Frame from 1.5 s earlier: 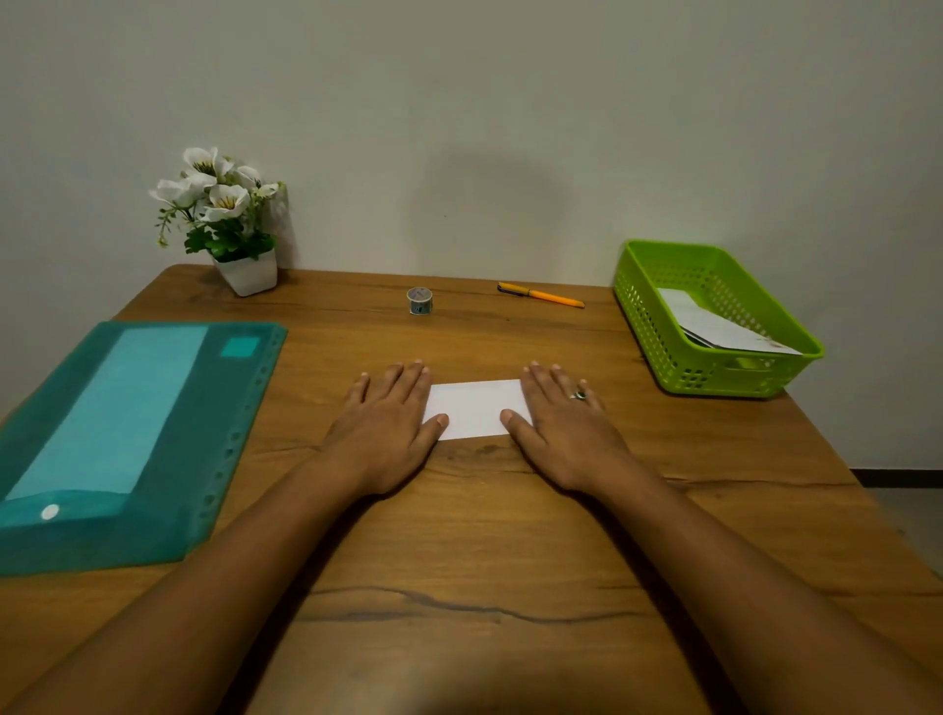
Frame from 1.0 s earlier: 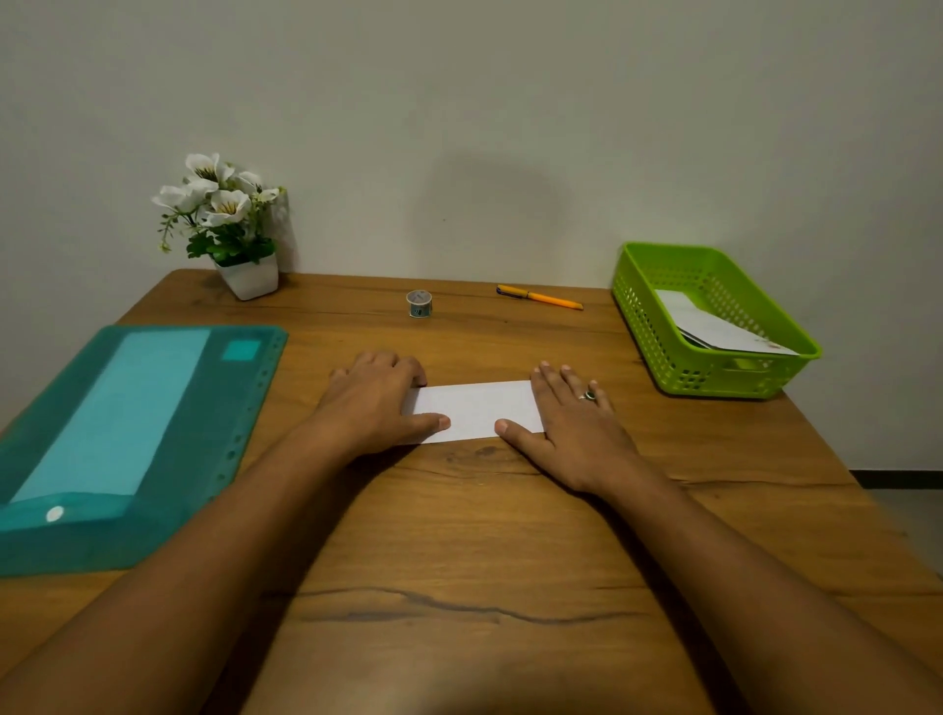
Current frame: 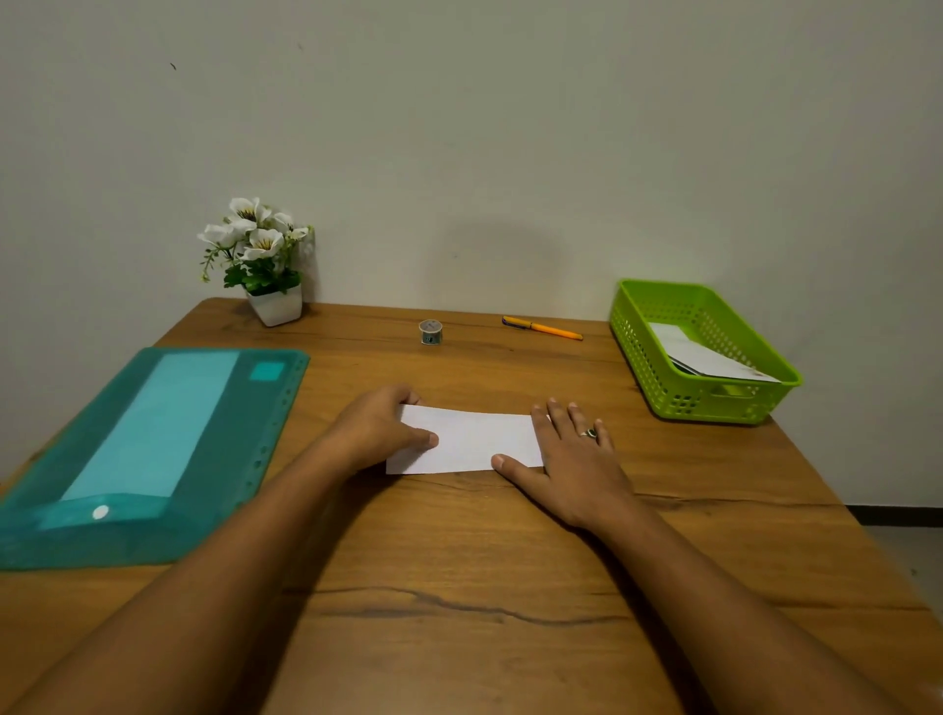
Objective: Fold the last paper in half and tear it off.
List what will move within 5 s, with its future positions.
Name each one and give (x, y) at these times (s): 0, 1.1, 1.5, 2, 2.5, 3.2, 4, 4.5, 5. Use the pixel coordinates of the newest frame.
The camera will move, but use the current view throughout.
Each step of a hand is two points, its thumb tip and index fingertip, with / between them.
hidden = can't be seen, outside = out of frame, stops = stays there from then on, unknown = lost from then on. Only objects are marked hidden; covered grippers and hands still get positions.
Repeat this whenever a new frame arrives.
folded white paper: (476, 441) (425, 364) (452, 355) (466, 373) (465, 372) (429, 376) (455, 425) (464, 422) (464, 422)
left hand: (438, 431)/(421, 408) (392, 267)/(404, 266) (347, 290)/(362, 287) (463, 333)/(463, 321) (436, 317)/(416, 291) (367, 292)/(377, 303) (437, 422)/(436, 389) (431, 421)/(428, 386) (418, 421)/(406, 383)
right hand: (498, 452)/(536, 401) (472, 341)/(465, 359) (533, 331)/(541, 336) (469, 294)/(454, 293) (485, 286)/(476, 301) (503, 366)/(496, 378) (472, 406)/(469, 381) (509, 415)/(506, 385) (532, 415)/(528, 386)

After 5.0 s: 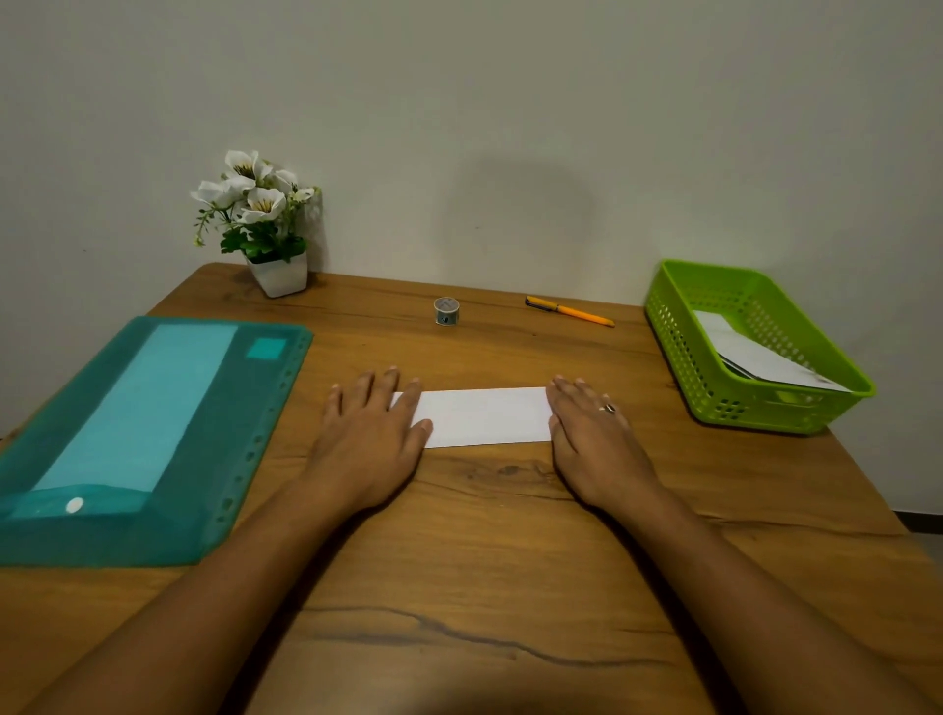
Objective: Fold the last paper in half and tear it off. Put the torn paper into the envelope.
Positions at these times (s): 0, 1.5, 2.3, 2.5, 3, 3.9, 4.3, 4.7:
white envelope: (140, 407) (140, 407) (140, 407) (140, 407) (145, 424) (33, 422) (104, 251) (174, 314)
teal plastic folder: (149, 429) (171, 428) (115, 453) (118, 447) (122, 448) (136, 532) (100, 453) (125, 444)
left hand: (428, 414)/(417, 370) (110, 461)/(103, 457) (39, 509)/(51, 509) (38, 485)/(39, 489) (85, 525)/(64, 476) (84, 519)/(82, 491) (8, 467)/(72, 477) (98, 501)/(88, 490)
right hand: (556, 413)/(552, 379) (202, 476)/(203, 460) (105, 541)/(76, 492) (127, 506)/(95, 485) (98, 509)/(102, 513) outside (97, 268)/(72, 236) (176, 342)/(178, 332)

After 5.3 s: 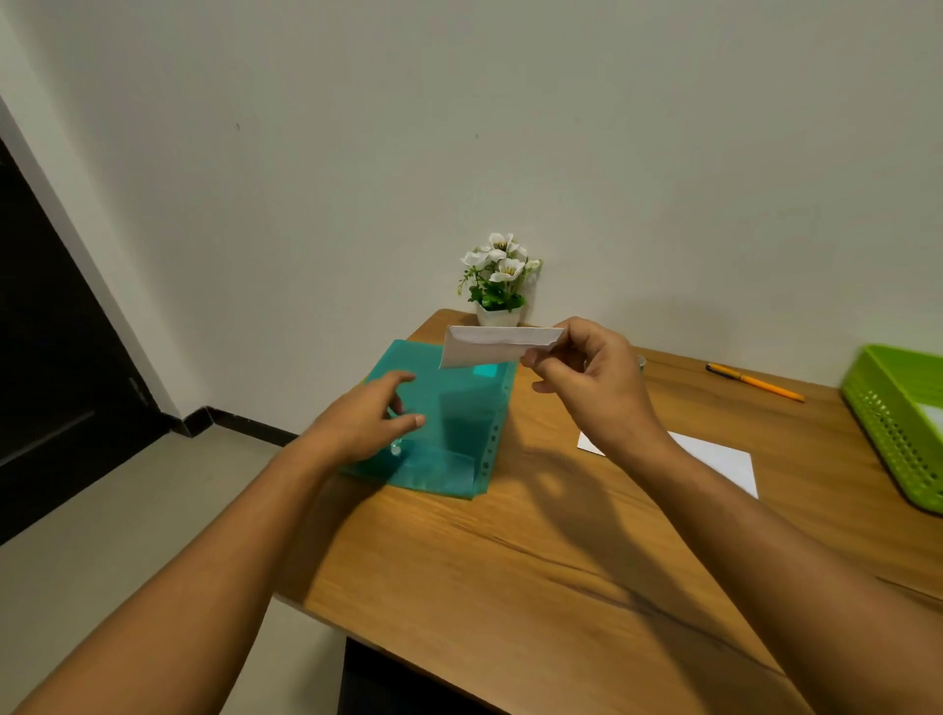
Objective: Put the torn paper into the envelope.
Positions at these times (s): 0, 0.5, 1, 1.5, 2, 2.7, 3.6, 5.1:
folded white paper: (690, 457) (690, 457) (690, 457) (690, 457) (689, 437) (721, 464) (736, 452) (684, 444)
white envelope: (495, 346) (555, 345) (601, 404) (583, 395) (565, 388) (567, 387) (568, 381) (595, 398)
left hand: (424, 415)/(417, 373) (532, 360)/(552, 332) (605, 417)/(607, 362) (644, 427)/(639, 435) (627, 415)/(619, 409) (627, 421)/(618, 421) (639, 414)/(630, 412) (648, 435)/(648, 426)
right hand: (534, 356)/(532, 348) (654, 360)/(650, 351) (672, 425)/(686, 417) (678, 420)/(676, 415) (667, 474)/(682, 429) (676, 467)/(684, 434) (723, 443)/(722, 425) (672, 449)/(686, 427)

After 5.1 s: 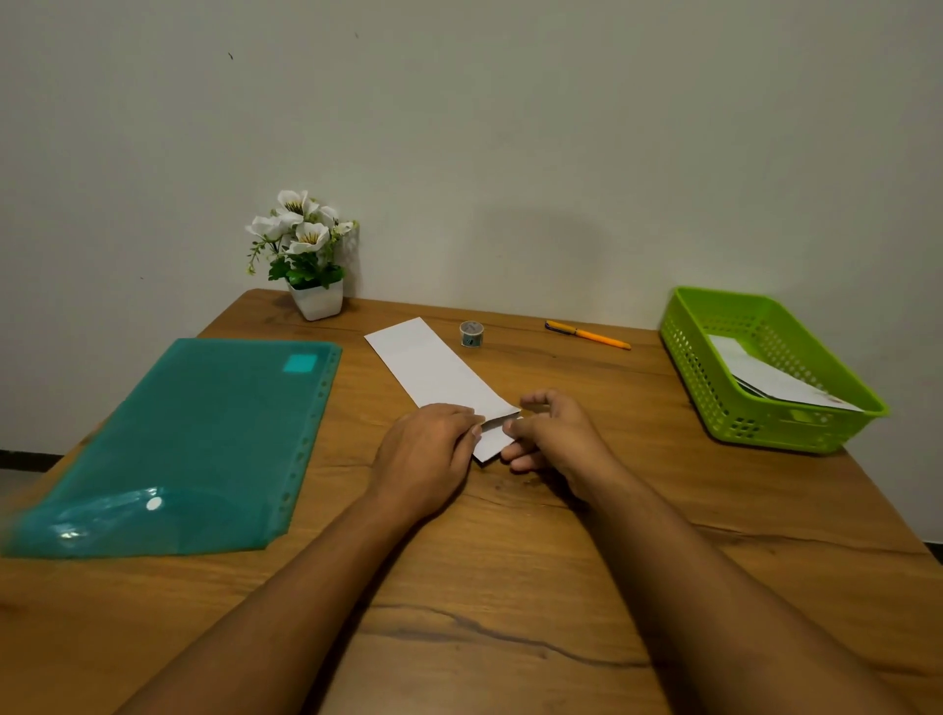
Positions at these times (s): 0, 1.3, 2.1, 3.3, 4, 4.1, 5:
white envelope: (436, 376) (445, 386) (536, 204) (491, 359) (527, 379) (547, 382) (575, 475)
left hand: (476, 421)/(480, 408) (482, 427)/(489, 397) (479, 103)/(492, 97) (491, 239)/(496, 233) (488, 239)/(464, 254) (491, 248)/(471, 264) (440, 459)/(431, 444)
right hand: (504, 429)/(520, 399) (515, 431)/(506, 416) (599, 95)/(595, 71) (503, 241)/(500, 244) (558, 231)/(551, 235) (565, 228)/(568, 231) (458, 434)/(451, 436)

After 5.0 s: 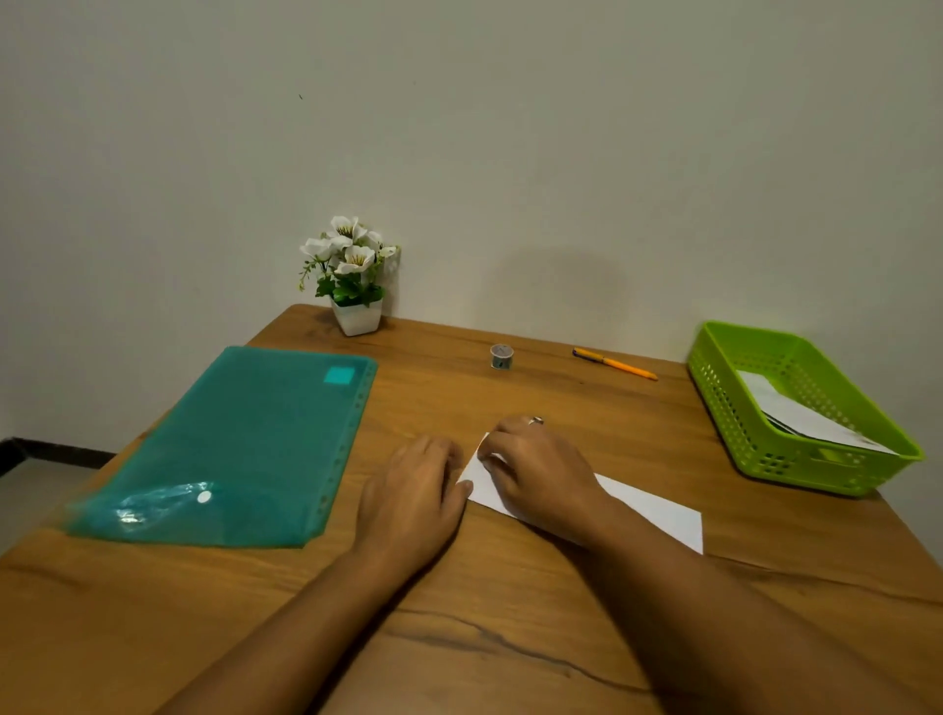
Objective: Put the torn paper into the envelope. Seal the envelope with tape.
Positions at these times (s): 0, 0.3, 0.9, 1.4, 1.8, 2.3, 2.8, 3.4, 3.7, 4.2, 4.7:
white envelope: (601, 498) (600, 506) (592, 502) (592, 499) (593, 499) (591, 507) (600, 515) (551, 454) (528, 456) stops
small roll of patterned tape: (501, 357) (501, 357) (501, 357) (501, 357) (501, 357) (501, 357) (501, 357) (501, 357) (501, 357) (501, 357) (542, 376)
left hand: (471, 473)/(463, 458) (463, 487)/(472, 477) (462, 505)/(469, 491) (462, 507)/(468, 492) (462, 508)/(467, 494) (465, 508)/(467, 493) (465, 506)/(463, 495) (462, 442)/(447, 406) (462, 445)/(446, 404) (495, 361)/(494, 334) (542, 380)/(537, 376)
right hand: (488, 451)/(481, 452) (496, 460)/(483, 458) (482, 480)/(470, 473) (478, 480)/(467, 476) (483, 444)/(476, 447) (483, 476)/(471, 471) (504, 479)/(508, 463) (476, 458)/(488, 417) (577, 449)/(600, 413) stops

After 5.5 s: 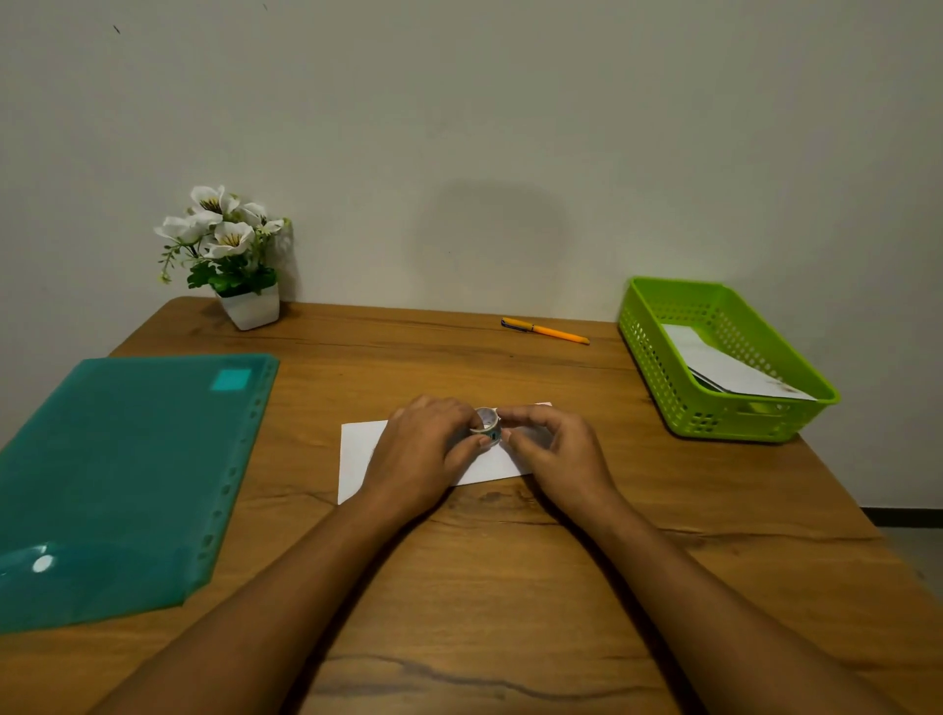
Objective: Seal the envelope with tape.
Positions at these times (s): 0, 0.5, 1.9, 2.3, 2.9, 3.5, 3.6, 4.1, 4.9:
small roll of patterned tape: (486, 425) (488, 427) (475, 412) (437, 339) (430, 333) stops
small piece of patterned tape: hidden hidden (513, 416) (509, 421) (563, 393) (537, 424) stops
left hand: (490, 432)/(482, 431) (492, 437)/(484, 435) (469, 419)/(467, 410) (437, 339)/(435, 331) (504, 422)/(511, 397) (516, 418)/(518, 395) (516, 417)/(518, 394) (515, 418)/(519, 394) (516, 420)/(524, 408)
right hand: (507, 430)/(496, 411) (509, 431)/(504, 428) (524, 421)/(523, 418) (521, 426)/(519, 426) (569, 400)/(566, 402) (537, 412)/(546, 421) (535, 414)/(544, 422) (533, 412)/(543, 424) (550, 420)/(560, 415)

